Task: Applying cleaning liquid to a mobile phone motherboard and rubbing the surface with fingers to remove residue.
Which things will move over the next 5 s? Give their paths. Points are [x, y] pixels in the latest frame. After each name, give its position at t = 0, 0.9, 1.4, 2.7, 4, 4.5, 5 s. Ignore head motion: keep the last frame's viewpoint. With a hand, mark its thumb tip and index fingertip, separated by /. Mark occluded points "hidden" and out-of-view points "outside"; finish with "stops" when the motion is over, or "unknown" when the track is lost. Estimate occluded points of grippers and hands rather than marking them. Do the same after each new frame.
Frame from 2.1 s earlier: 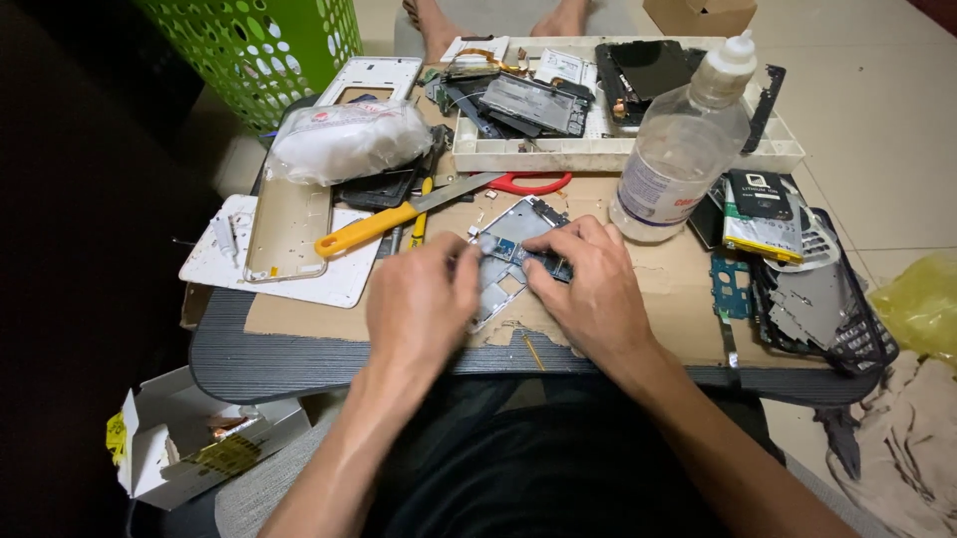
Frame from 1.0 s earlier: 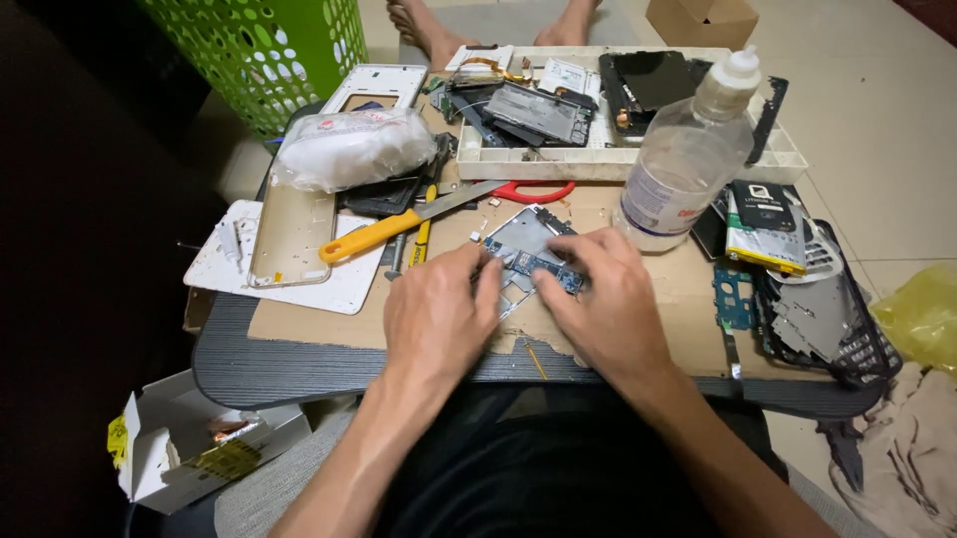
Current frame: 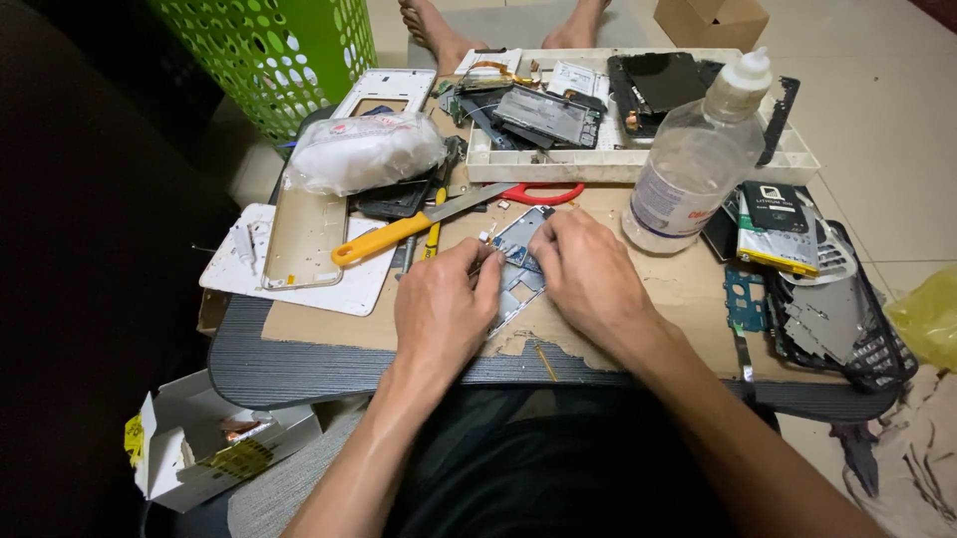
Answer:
blue phone motherboard: [522, 254] [553, 266] [536, 257] [536, 263] [531, 258] stops
metal tweezers with cotton wad: [495, 253] [536, 262] [550, 266] [537, 278] [559, 280] [561, 285] [558, 272]
left hand: [496, 261]/[493, 266] [529, 268]/[527, 270] [541, 278]/[526, 291] [530, 275]/[518, 291] [551, 290]/[551, 288] [555, 296]/[558, 300] [558, 284]/[542, 299]
right hand: [540, 244]/[540, 253] [563, 282]/[578, 245] [573, 281]/[573, 263] [567, 286]/[572, 268] [568, 285]/[578, 276] [571, 290]/[583, 288] [570, 286]/[580, 274]

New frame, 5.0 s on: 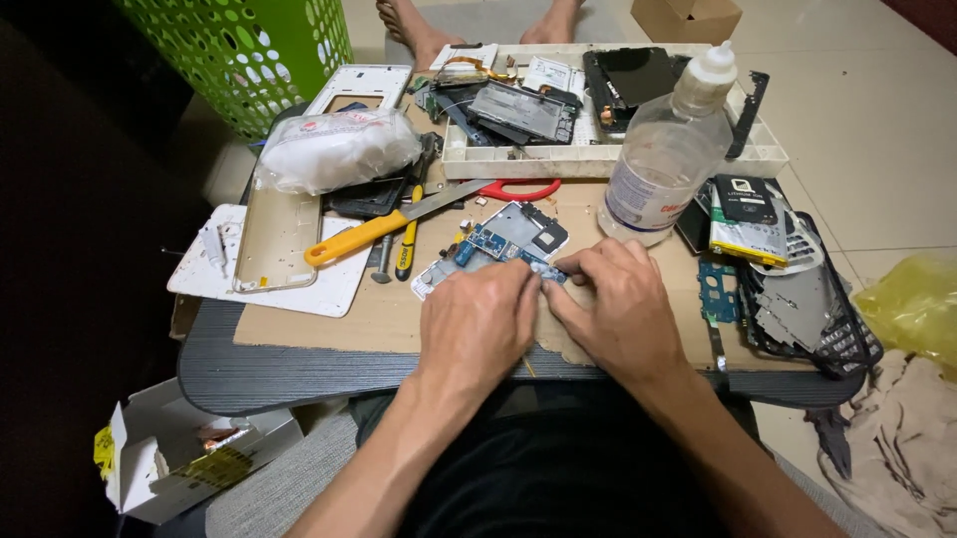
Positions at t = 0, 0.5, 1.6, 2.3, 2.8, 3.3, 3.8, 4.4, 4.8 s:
metal tweezers with cotton wad: [535, 269] [534, 263] [529, 258] [517, 268] [514, 261] hidden hidden [542, 272] [504, 256]
left hand: [535, 281]/[520, 296] [525, 270]/[514, 290] [522, 266]/[511, 279] [511, 281]/[500, 297] [510, 270]/[498, 282] [525, 283]/[512, 293] [520, 270]/[515, 277] [536, 289]/[530, 294] [498, 268]/[500, 269]

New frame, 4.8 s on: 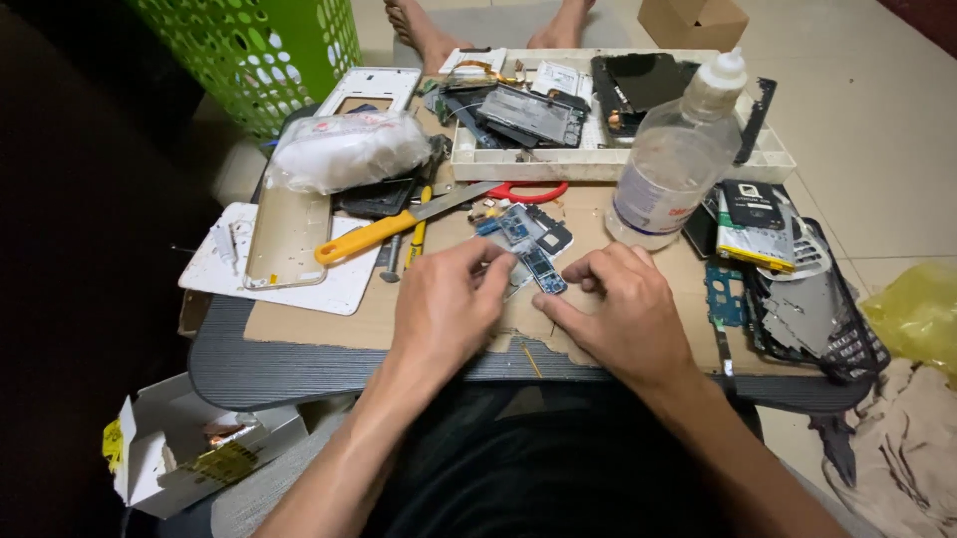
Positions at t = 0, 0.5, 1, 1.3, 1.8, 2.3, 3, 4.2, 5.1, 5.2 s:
blue phone motherboard: [531, 253] [515, 243] [517, 243] [516, 240] [514, 232] [518, 246] [537, 249] stops
metal tweezers with cotton wad: [511, 256] [505, 272] [486, 284] [484, 287] [474, 266] [451, 257] [485, 273] [482, 275] [488, 255] [482, 268]
left hand: [505, 268]/[507, 269] [497, 281]/[505, 286] [504, 284]/[512, 275] [506, 284]/[512, 279] [464, 272]/[471, 273] [433, 268]/[439, 270] [477, 281]/[477, 288] [470, 274]/[474, 294] [472, 261]/[482, 270] [471, 272]/[480, 277]
right hand: [545, 296]/[567, 276] [519, 276]/[511, 264] [543, 254]/[536, 297] [540, 253]/[537, 311] [517, 255]/[529, 234] [518, 227]/[525, 241] [542, 235]/[545, 253] stops

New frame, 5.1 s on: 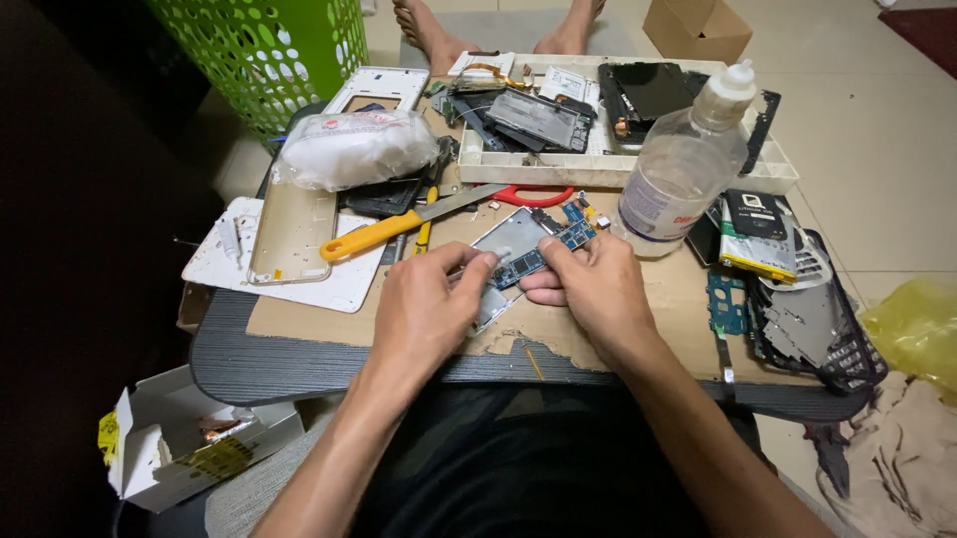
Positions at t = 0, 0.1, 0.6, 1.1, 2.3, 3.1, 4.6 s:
metal tweezers with cotton wad: [498, 257] [492, 269] [488, 276] [513, 264] [493, 271] [504, 277] [500, 280]
left hand: [483, 262]/[492, 271] [482, 273]/[490, 278] [480, 273]/[481, 277] [498, 270]/[505, 271] [479, 266]/[480, 271] [489, 282]/[493, 288] [493, 291]/[492, 298]
right hand: [548, 237]/[555, 257] [550, 238]/[556, 256] [553, 237]/[558, 256] [528, 244]/[549, 252] [543, 243]/[553, 253] stops

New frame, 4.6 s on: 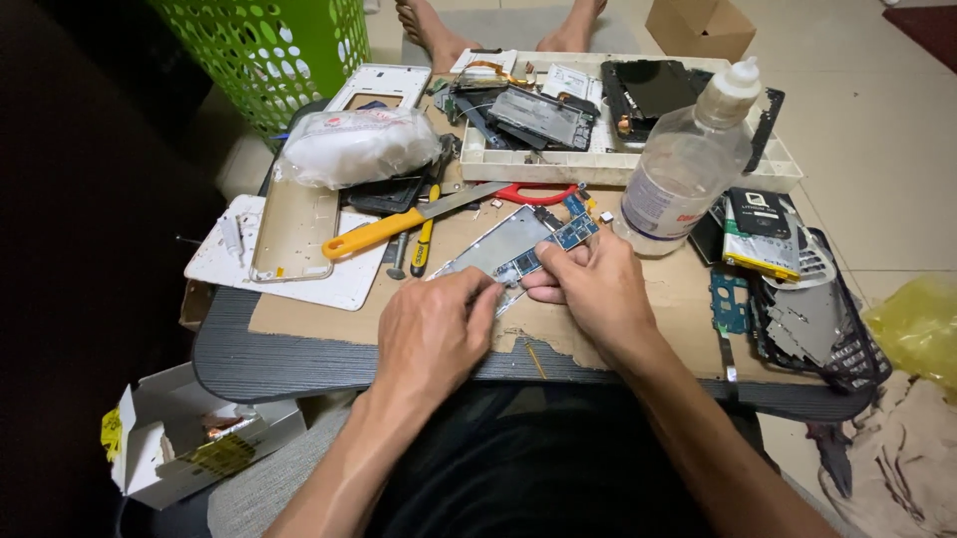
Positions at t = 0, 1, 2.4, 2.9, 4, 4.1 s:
metal tweezers with cotton wad: [501, 279] [496, 271] [501, 283] [499, 276] [509, 268] [485, 254]
left hand: [493, 291]/[492, 297] [481, 284]/[484, 284] [487, 296]/[495, 297] [490, 283]/[493, 284] [497, 276]/[499, 274] [474, 266]/[479, 262]

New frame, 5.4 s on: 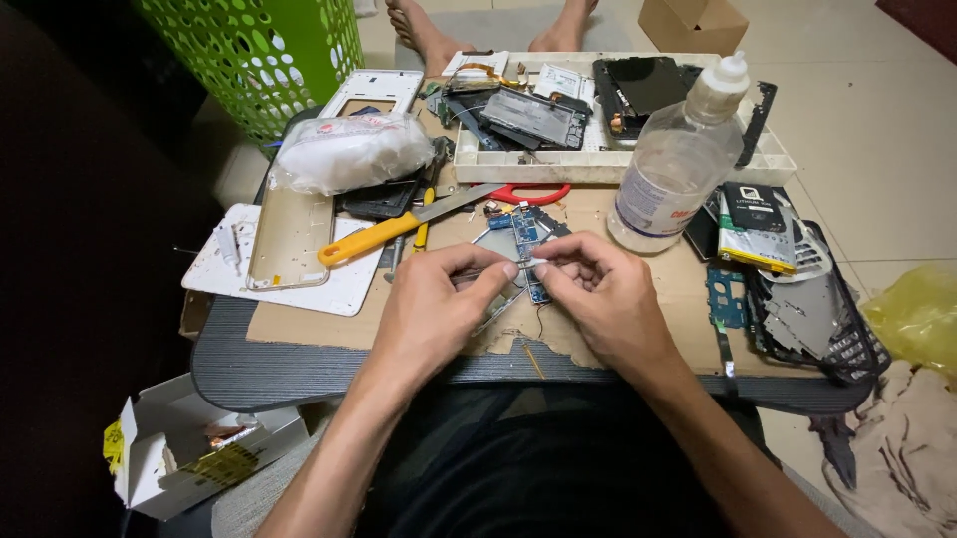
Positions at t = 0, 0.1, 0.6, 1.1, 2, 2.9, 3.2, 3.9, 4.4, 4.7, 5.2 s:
metal tweezers with cotton wad: [520, 266] [521, 263] [525, 269] [524, 287] [525, 293] [493, 231] [497, 230] [491, 231] [482, 232] [481, 231] [499, 222]
left hand: [500, 279]/[508, 272] [503, 275]/[508, 268] [508, 274]/[514, 272] [509, 290]/[507, 295] [509, 301]/[512, 300] [483, 238]/[476, 243] [487, 236]/[485, 243] [480, 238]/[478, 245] [470, 240]/[467, 249] [474, 242]/[466, 249] [493, 230]/[484, 237]
right hand: [543, 275]/[533, 254] [541, 274]/[535, 254] [546, 263]/[538, 255] [547, 272]/[533, 258] [550, 274]/[530, 257] [526, 285]/[529, 259] stops

